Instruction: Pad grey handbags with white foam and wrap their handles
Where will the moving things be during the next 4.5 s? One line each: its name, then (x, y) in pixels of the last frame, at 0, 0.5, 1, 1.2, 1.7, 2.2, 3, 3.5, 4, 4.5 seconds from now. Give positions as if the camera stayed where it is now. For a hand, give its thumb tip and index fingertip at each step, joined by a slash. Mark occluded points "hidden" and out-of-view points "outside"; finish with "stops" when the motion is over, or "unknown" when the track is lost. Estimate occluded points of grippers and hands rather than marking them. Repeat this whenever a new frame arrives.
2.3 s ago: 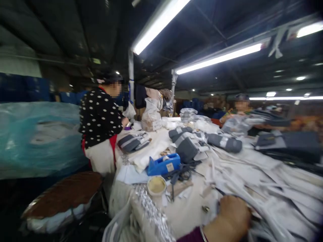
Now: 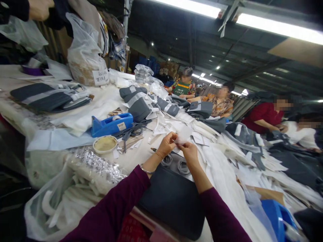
grey handbag: (173, 198) (173, 198) (173, 198) (173, 198) (173, 198) (168, 198) (169, 215) (172, 215) (174, 206) (166, 203)
translucent wrapping strip: (183, 136) (180, 153) (170, 168) (167, 178) (162, 187) (166, 184) (169, 186) (169, 189) (171, 186) (169, 181)
left hand: (176, 146)/(178, 140) (171, 155)/(176, 152) (172, 155)/(175, 157) (173, 157)/(176, 158) (175, 164)/(177, 164) (180, 164)/(178, 166) (167, 198)/(178, 190) (164, 211)/(178, 196) (165, 212)/(180, 193) (158, 203)/(172, 195)
right hand: (179, 143)/(179, 146) (184, 152)/(183, 154) (179, 177)/(172, 181) (177, 182)/(168, 183) (169, 192)/(162, 190) (170, 207)/(161, 199) (170, 218)/(162, 212) (160, 237)/(154, 235) outside (167, 200)/(165, 205)

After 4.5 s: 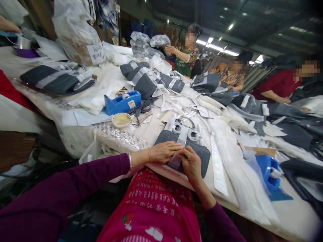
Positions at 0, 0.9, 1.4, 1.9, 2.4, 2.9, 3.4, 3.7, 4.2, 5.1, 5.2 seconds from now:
grey handbag: (183, 149) (185, 149) (189, 149) (197, 153) (196, 150) (195, 150) (187, 150) (184, 152) (181, 152) stops
translucent wrapping strip: (180, 143) (181, 140) (182, 138) (185, 145) (186, 143) (186, 142) (181, 143) (181, 145) (178, 156) stops
left hand: (173, 157)/(183, 151) (174, 164)/(179, 155) (172, 163)/(178, 159) (173, 162)/(184, 160) (172, 160)/(185, 159) (172, 161)/(184, 159) (172, 162)/(183, 159) (171, 165)/(179, 160) stops
right hand: (180, 154)/(178, 157) (181, 151)/(179, 153) (182, 148)/(181, 148) (274, 164)/(270, 160) (285, 178)/(282, 178) (293, 206)/(286, 205) (298, 214)/(297, 223) (218, 176)/(221, 184) (178, 149)/(180, 151) (177, 146)/(176, 141) (177, 146)/(178, 138)

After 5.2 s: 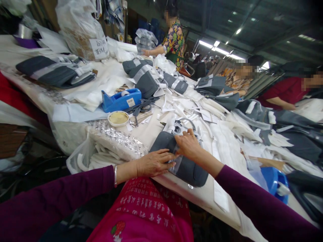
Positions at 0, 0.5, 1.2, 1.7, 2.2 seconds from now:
grey handbag: (179, 158) (181, 158) (181, 162) (192, 164) hidden
left hand: (167, 171)/(176, 166) (167, 159)/(175, 150) (163, 150)/(158, 137) (220, 151)/(221, 152) unknown
right hand: (176, 151)/(178, 143) (210, 151)/(213, 148) (208, 165)/(206, 158) (208, 172)/(208, 164) (216, 176)/(211, 167)

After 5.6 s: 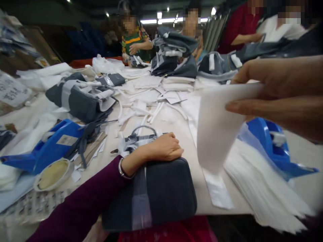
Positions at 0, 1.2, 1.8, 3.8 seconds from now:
grey handbag: (151, 192) (166, 179) (164, 184) (102, 205)
white foam sheet: hidden (196, 184) (195, 175) hidden
left hand: (182, 152)/(172, 156) (181, 144)/(175, 151) (181, 146)/(177, 153) (120, 112)/(129, 118)

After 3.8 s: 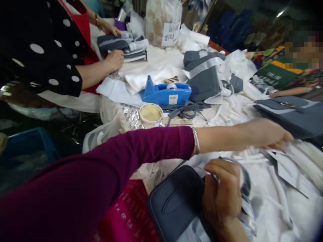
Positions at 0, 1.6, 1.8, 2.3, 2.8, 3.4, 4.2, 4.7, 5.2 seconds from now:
grey handbag: (184, 205) (207, 185) (210, 187) (212, 179) (214, 173) (185, 210) (182, 218) (182, 216) (178, 213)
white foam sheet: hidden hidden hidden (239, 137) (284, 101) (175, 112) (157, 193) (160, 181) (177, 162)
right hand: (210, 175)/(204, 173) (171, 165)/(179, 170) (171, 164)/(178, 169) unknown

